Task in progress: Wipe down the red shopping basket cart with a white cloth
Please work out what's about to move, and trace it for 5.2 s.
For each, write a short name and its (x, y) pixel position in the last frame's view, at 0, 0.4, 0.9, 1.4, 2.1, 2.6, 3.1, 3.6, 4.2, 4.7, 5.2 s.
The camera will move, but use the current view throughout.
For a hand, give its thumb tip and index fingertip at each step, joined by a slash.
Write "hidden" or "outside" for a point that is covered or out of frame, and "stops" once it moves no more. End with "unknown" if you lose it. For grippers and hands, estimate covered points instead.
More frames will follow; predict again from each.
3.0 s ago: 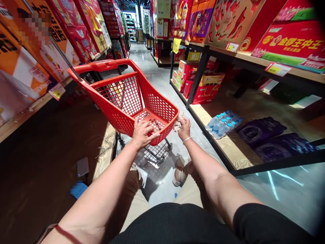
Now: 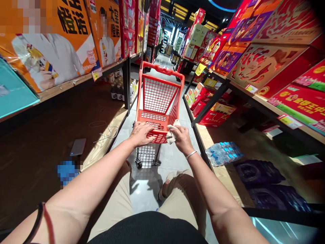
red shopping basket cart: (158, 110) (161, 110) (157, 110) (156, 107) (156, 107) (153, 107) stops
white cloth: (172, 132) (173, 134) (176, 132) (167, 130) (168, 124) (168, 124) (171, 115) (170, 134) (160, 146) (166, 138) (161, 142)
left hand: (154, 137)/(154, 131) (157, 139)/(158, 132) (156, 137)/(153, 133) (151, 132)/(145, 131) (152, 138)/(152, 129) (158, 143)/(161, 131) (157, 141)/(158, 133) (154, 140)/(154, 133) (153, 139)/(154, 134) (145, 138)/(154, 133) (148, 138)/(156, 129)
right hand: (176, 136)/(170, 130) (175, 137)/(171, 130) (179, 134)/(174, 129) (169, 135)/(163, 128) (170, 128)/(165, 121) (170, 127)/(166, 121) (169, 119)/(169, 114) (167, 131)/(171, 128) (157, 143)/(159, 139) (164, 135)/(168, 129) unknown

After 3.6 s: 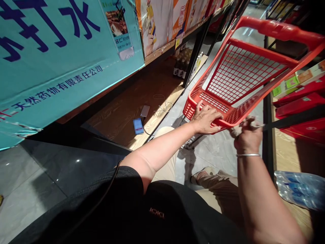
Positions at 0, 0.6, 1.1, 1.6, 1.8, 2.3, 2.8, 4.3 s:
red shopping basket cart: (234, 88) (233, 87) (231, 90) (232, 87) (231, 84) (227, 88) (226, 88) (229, 91)
white cloth: (243, 127) (217, 136) (232, 131) (225, 133) (222, 135) (239, 113) (223, 112) (220, 125)
left hand: (219, 128)/(221, 120) (218, 126)/(220, 120) (208, 122)/(221, 119) (212, 123)/(226, 116) (213, 125)/(224, 119) (214, 126)/(218, 120) (214, 131)/(219, 120) (210, 126)/(208, 123)
right hand: (240, 122)/(248, 121) (215, 131)/(218, 128) (231, 126)/(239, 121) unknown

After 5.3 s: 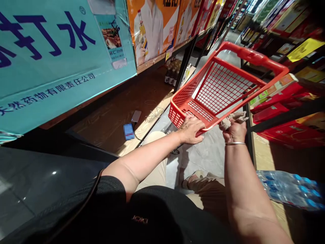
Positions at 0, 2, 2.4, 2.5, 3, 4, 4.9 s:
white cloth: (231, 121) (249, 118) (236, 117) (224, 117) (233, 109) hidden hidden
left hand: (202, 137)/(203, 131) (202, 129)/(199, 132) (209, 130)/(209, 123) (209, 127)/(210, 122) (209, 126)/(213, 121) (206, 128)/(221, 118) (209, 127)/(223, 118)
right hand: (229, 116)/(233, 115) (247, 116)/(256, 114) (225, 118)/(235, 109) (221, 120)/(224, 111) (237, 111)/(233, 104) unknown

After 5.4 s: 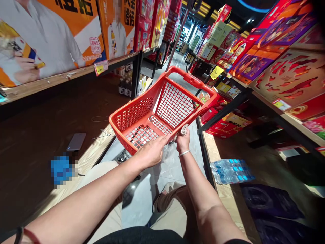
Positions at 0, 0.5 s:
white cloth: (184, 130) (173, 125)
left hand: (160, 148)/(171, 135) (173, 157)/(173, 144)
right hand: (177, 132)/(183, 126) (169, 131)/(172, 116)

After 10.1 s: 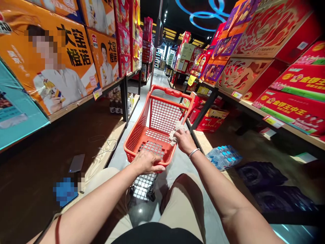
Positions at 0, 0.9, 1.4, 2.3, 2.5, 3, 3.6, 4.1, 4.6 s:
red shopping basket cart: (156, 132) (161, 124) (162, 120) (162, 124) (162, 125) (161, 124) stops
white cloth: (176, 133) (177, 123) (168, 125) (189, 128) (198, 123) (186, 128) (176, 133) (177, 145) (191, 125)
left hand: (165, 169)/(154, 166) (151, 136)/(147, 138) (158, 134)/(155, 128) (152, 133)/(149, 129) (151, 132)/(147, 130) (158, 132)/(156, 127) (157, 131)/(156, 127) stops
right hand: (177, 137)/(173, 137) (183, 125)/(179, 121) (174, 134)/(168, 127) (191, 128)/(191, 127) (197, 127)/(201, 120) (181, 133)/(182, 129) (177, 137)/(173, 133) (174, 147)/(177, 143) (185, 129)/(191, 124)

